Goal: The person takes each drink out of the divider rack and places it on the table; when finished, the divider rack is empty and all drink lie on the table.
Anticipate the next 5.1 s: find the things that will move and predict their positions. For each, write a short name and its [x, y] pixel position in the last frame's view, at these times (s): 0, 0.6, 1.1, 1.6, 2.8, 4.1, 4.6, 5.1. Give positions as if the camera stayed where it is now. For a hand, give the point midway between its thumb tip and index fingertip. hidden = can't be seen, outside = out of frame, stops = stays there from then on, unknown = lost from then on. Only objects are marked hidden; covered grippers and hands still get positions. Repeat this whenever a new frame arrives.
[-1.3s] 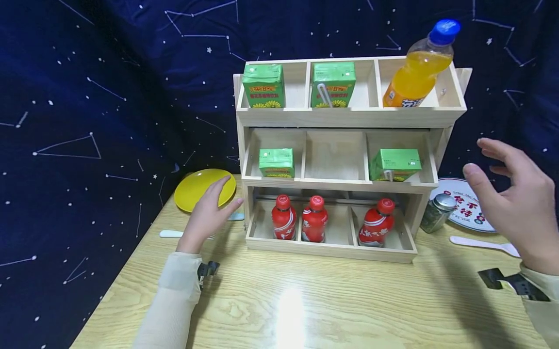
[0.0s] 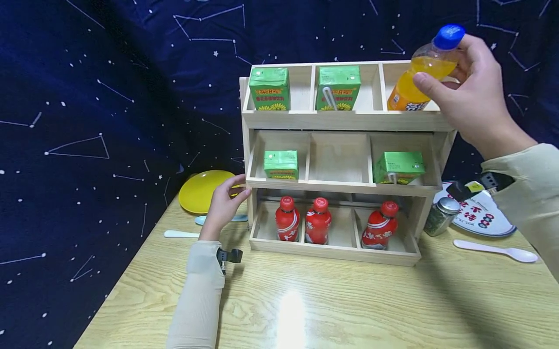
orange soda bottle with blue cap: [424, 74] [443, 58] [496, 99] [497, 184] [447, 230] stops
right hand: [436, 60] [463, 28] [516, 79] [514, 166] [459, 220] [477, 164] [408, 126] [370, 86]

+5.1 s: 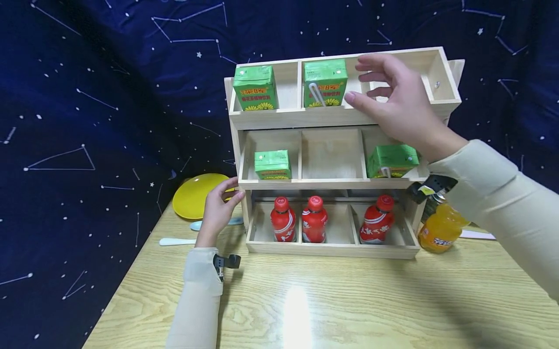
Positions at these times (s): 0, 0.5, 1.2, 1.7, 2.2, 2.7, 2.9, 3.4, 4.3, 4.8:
green chrysanthemum tea carton: [325, 83] [326, 83] [346, 69] [382, 99] [446, 175] [480, 228] [483, 239] [489, 244] [478, 239] [472, 250]
right hand: [357, 79] [333, 75] [359, 54] [401, 74] [473, 152] [509, 207] [511, 222] [514, 231] [504, 232] [523, 220]

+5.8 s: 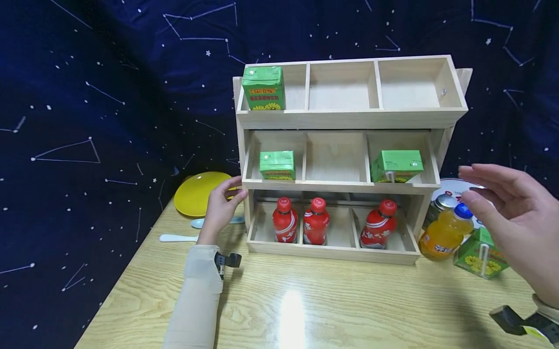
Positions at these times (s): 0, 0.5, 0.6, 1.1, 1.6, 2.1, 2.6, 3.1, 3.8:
green chrysanthemum tea carton: [264, 88] [264, 88] [264, 88] [264, 88] [263, 88] [264, 83] [288, 68] [349, 135] [419, 247]
right hand: [475, 182] [399, 138] [384, 128] [318, 87] [273, 76] [270, 71] [299, 48] [362, 113] [433, 229]

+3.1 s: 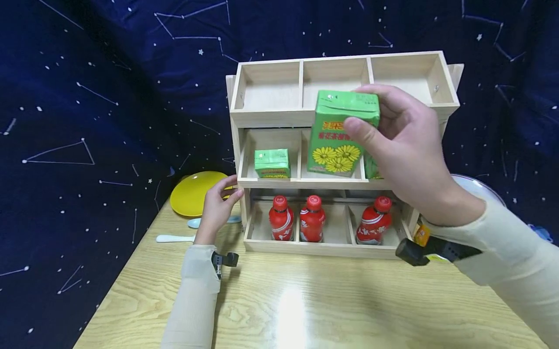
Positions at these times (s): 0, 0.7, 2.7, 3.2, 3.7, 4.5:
green chrysanthemum tea carton: [341, 133] [412, 242] hidden [552, 255] stops
right hand: [352, 111] [426, 224] unknown

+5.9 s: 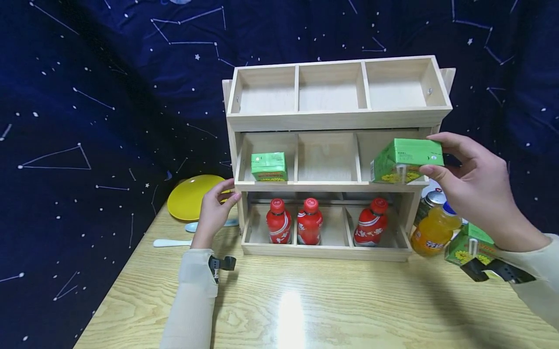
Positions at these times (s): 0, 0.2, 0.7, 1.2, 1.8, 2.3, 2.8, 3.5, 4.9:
green chrysanthemum tea carton: [406, 162] [418, 172] [446, 211] [461, 243] [449, 258] [442, 259] [441, 259] [451, 257] [451, 257]
right hand: [430, 153] [443, 162] [472, 199] [485, 232] [469, 249] [462, 249] [459, 248] [431, 215] [280, 162]

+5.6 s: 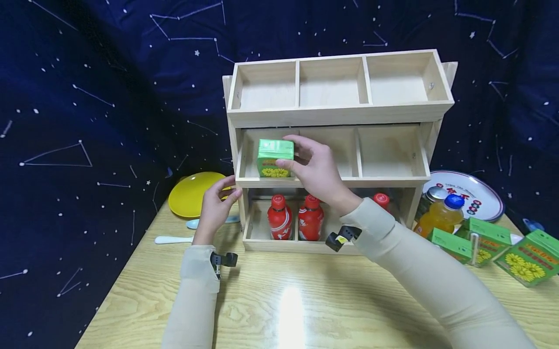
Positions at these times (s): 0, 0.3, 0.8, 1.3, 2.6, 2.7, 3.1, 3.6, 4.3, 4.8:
green chrysanthemum tea carton: [275, 159] [287, 157] [319, 194] [369, 231] [504, 280] [505, 278] [497, 275] [495, 275] [503, 273] [503, 273]
right hand: [285, 152] [298, 145] [330, 175] [380, 211] [533, 262] [532, 260] [521, 260] [517, 264] [498, 243] [417, 221]

